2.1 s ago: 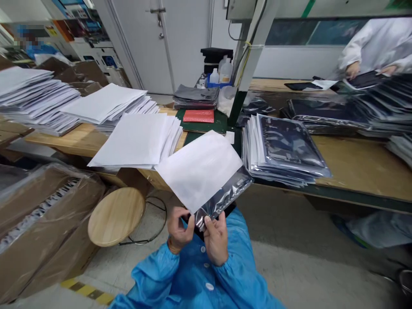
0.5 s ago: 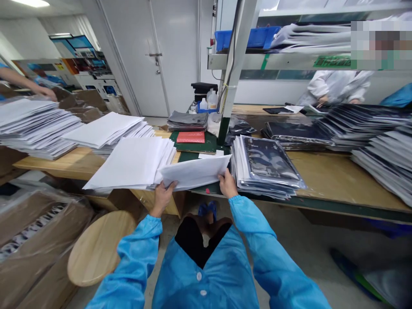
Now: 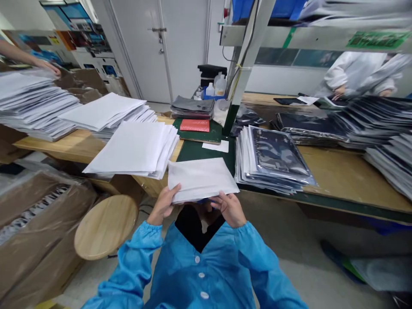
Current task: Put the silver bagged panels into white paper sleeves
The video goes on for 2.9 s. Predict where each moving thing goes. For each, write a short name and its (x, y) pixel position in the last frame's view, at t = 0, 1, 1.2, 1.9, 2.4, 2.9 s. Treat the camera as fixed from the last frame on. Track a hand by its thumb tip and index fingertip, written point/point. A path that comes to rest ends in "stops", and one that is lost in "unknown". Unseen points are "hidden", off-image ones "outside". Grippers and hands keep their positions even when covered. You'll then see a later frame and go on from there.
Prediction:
white paper sleeve: (202, 179) (202, 185) (204, 186) (119, 144) (127, 144) (127, 144)
left hand: (183, 183)/(182, 186) (184, 195)/(186, 199) (189, 198)/(189, 201) (131, 154)/(135, 162) (209, 189)/(208, 192) (253, 168)/(252, 166)
right hand: (221, 190)/(218, 188) (201, 200)/(200, 209) (215, 198)/(213, 200) (217, 211)/(214, 212) (318, 171)/(319, 177) (298, 166)/(308, 173)

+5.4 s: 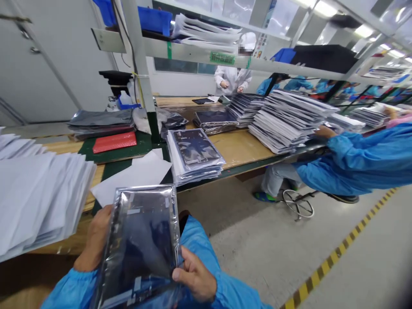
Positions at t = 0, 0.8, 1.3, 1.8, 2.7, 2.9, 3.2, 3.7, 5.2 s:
white paper sleeve: (129, 178) (133, 184) (134, 189) (129, 203) (114, 212) (118, 192) (120, 177) (126, 176) (136, 206)
silver bagged panel: (142, 249) (144, 259) (141, 259) (148, 238) (154, 222) hidden hidden hidden (144, 231)
left hand: (120, 214)/(123, 210) (100, 214)/(104, 203) (100, 232)/(102, 226) (100, 260)/(98, 255) (103, 259)/(101, 245) (85, 240)/(83, 229) (83, 210)/(79, 201) (97, 200)/(89, 197) (104, 226)/(109, 226)
right hand: (174, 278)/(164, 255) (168, 284)/(161, 258) (158, 284)/(157, 257) (158, 261)/(160, 239) (139, 254)/(142, 237) (147, 229)/(151, 224) (157, 172)/(164, 155) (158, 171)/(157, 170) (170, 204)/(171, 204)

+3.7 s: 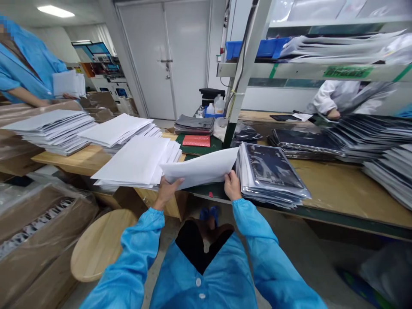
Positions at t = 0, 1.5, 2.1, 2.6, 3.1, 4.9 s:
white paper sleeve: (201, 168) (202, 195) (199, 175) (204, 190) (204, 193) (129, 160)
left hand: (183, 177)/(178, 173) (182, 197)/(181, 199) (183, 187)/(181, 187) (188, 202)/(187, 200) (193, 220)/(193, 225) (251, 185)/(249, 181)
right hand: (225, 174)/(224, 173) (231, 209)/(229, 209) (222, 184)/(222, 179) (224, 203)/(224, 203) (219, 208)/(220, 211) unknown

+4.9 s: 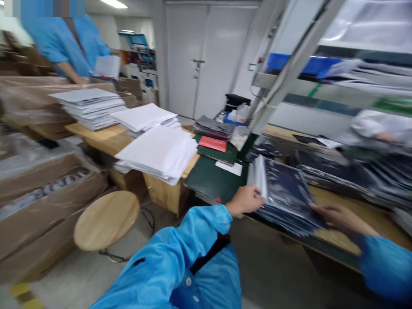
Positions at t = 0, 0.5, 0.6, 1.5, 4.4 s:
white paper sleeve: hidden hidden hidden (269, 184) (218, 179)
silver bagged panel: (290, 189) (292, 190) (292, 189) (299, 186) hidden
left hand: (265, 201)/(263, 196) (262, 197)/(262, 198) (262, 196)/(261, 199) (266, 187)/(264, 182) (200, 189)/(206, 187)

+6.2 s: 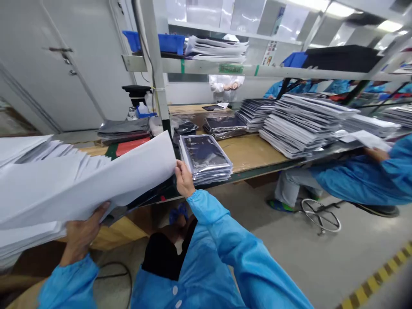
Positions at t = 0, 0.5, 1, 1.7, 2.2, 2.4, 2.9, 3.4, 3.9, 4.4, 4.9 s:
white paper sleeve: (103, 185) (127, 174) (135, 167) (142, 173) (145, 169) (146, 171) (144, 166) (145, 164) (142, 165) (147, 181) (147, 182)
silver bagged panel: (138, 202) (144, 194) (145, 191) (149, 194) (147, 193) (147, 193) (147, 191) (146, 191) (146, 192) hidden hidden
left hand: (111, 199)/(100, 193) (120, 197)/(111, 195) (118, 191)/(112, 192) (121, 192)/(118, 193) (121, 189)/(119, 190) (121, 188)/(120, 189) (120, 186)/(119, 186) (122, 184)/(118, 185) (123, 187)/(119, 188) (130, 195)/(127, 195) (121, 193)/(116, 193)
right hand: (176, 167)/(173, 161) (176, 166)/(173, 163) (181, 160)/(179, 160) (181, 165)/(180, 161) (184, 163)/(183, 160) (183, 164)/(182, 162) (185, 163)/(183, 162) (187, 162)/(186, 160) (182, 160)/(184, 157) (178, 170)/(180, 170) (176, 177)/(179, 172)

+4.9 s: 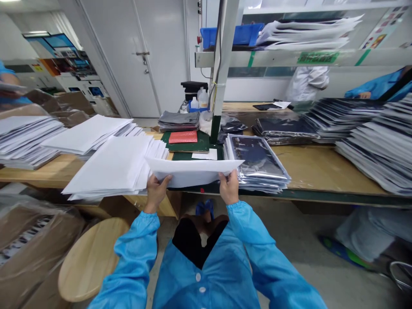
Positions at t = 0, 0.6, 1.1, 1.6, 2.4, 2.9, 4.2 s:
white paper sleeve: (194, 172) (192, 170) (198, 186) (212, 194) (109, 153) (115, 160) hidden
left hand: (171, 176)/(167, 174) (171, 178)/(169, 174) (178, 205)/(180, 208) (187, 219)/(189, 216) (123, 169)/(130, 171) (211, 214)/(214, 221) (238, 173)/(233, 173)
right hand: (219, 174)/(222, 170) (223, 178)/(221, 175) (216, 197)/(214, 201) (232, 206)/(227, 209) (224, 219)/(221, 214) (254, 284)/(211, 255) (288, 156)/(290, 167)

